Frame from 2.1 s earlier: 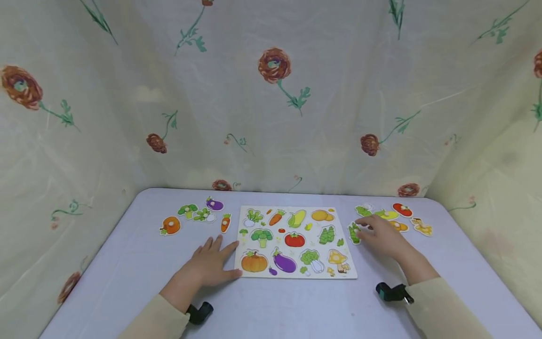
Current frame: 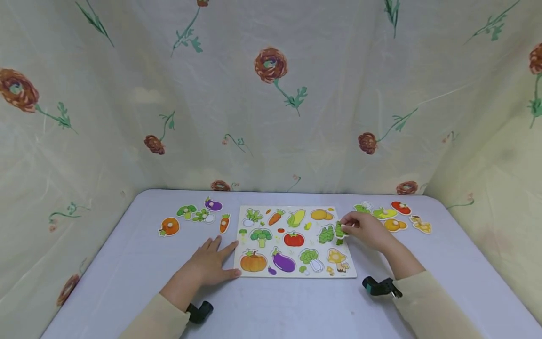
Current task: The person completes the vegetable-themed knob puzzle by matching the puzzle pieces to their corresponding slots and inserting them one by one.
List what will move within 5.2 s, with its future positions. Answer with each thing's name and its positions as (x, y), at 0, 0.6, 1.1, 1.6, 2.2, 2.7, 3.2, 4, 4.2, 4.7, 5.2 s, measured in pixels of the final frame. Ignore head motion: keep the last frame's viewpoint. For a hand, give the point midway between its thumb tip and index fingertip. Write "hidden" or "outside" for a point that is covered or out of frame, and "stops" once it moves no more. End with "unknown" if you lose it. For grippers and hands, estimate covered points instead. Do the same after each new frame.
green pea pod puzzle piece: (341, 230) (328, 233) stops
right hand: (345, 223) (335, 226) (332, 228) (331, 229) (333, 229) (346, 222) (365, 216) (392, 212) (394, 212) (396, 217) (395, 220)

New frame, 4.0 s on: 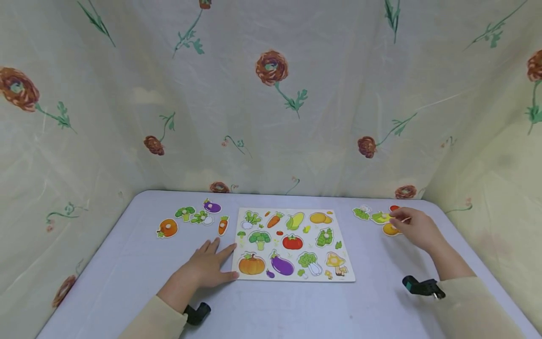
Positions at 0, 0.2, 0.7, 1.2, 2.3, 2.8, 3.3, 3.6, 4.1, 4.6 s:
orange-yellow potato puzzle piece: (392, 229) (392, 229) (392, 229) (393, 229) (387, 224) (369, 218) (349, 214) (339, 214) (323, 216) (320, 217)
right hand: (391, 216) (393, 216) (395, 221) (394, 224) (387, 221) (371, 214) (353, 210) (344, 210) (330, 211) (326, 212)

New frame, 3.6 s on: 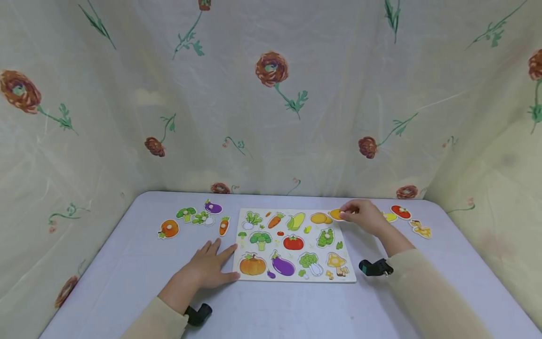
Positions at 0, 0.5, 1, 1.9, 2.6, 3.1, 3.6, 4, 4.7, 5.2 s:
orange-yellow potato puzzle piece: (340, 215) (324, 216) stops
right hand: (345, 210) (330, 212) (327, 213) (328, 212) (346, 208) (366, 208) (380, 206) (384, 209) stops

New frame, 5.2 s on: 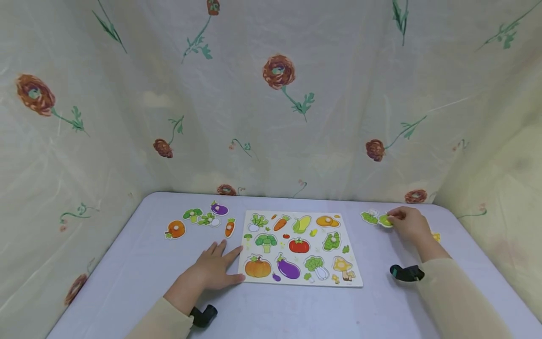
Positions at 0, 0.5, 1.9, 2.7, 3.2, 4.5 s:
yellow-green corn puzzle piece: (387, 221) (378, 220) (306, 222) (300, 225) stops
right hand: (390, 214) (381, 213) (314, 214) (309, 218) (307, 220) (338, 210)

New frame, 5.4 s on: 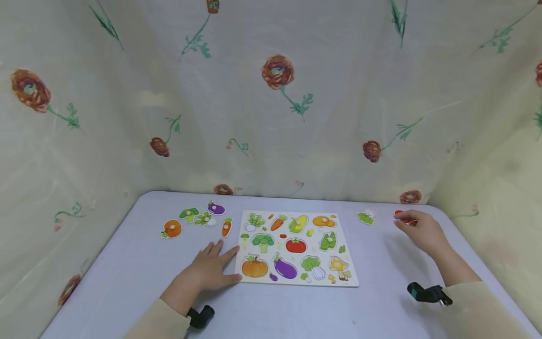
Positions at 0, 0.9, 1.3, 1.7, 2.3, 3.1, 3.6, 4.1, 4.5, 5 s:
yellow mushroom puzzle piece: (424, 233) (424, 233) (422, 232) (422, 232) (421, 230) (393, 239) (373, 250) (356, 265) (346, 270) (341, 269)
right hand: (395, 217) (424, 226) (424, 228) (425, 229) (423, 227) (395, 235) (377, 245) (361, 257) (352, 261) (346, 262)

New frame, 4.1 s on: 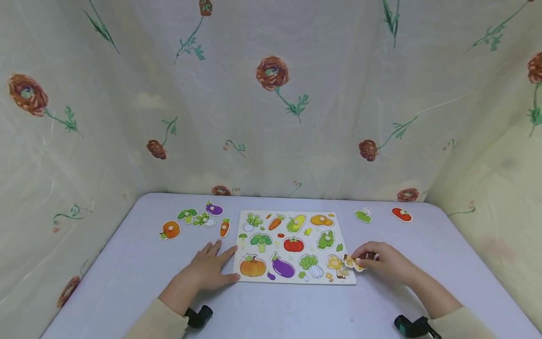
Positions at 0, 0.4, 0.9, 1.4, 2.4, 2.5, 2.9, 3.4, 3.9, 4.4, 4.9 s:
yellow mushroom puzzle piece: (353, 263) (344, 268) (338, 267) stops
right hand: (358, 255) (349, 259) (343, 260) (342, 259) (340, 258) (340, 259) (339, 260) (340, 259) (349, 249) (369, 228) (390, 209)

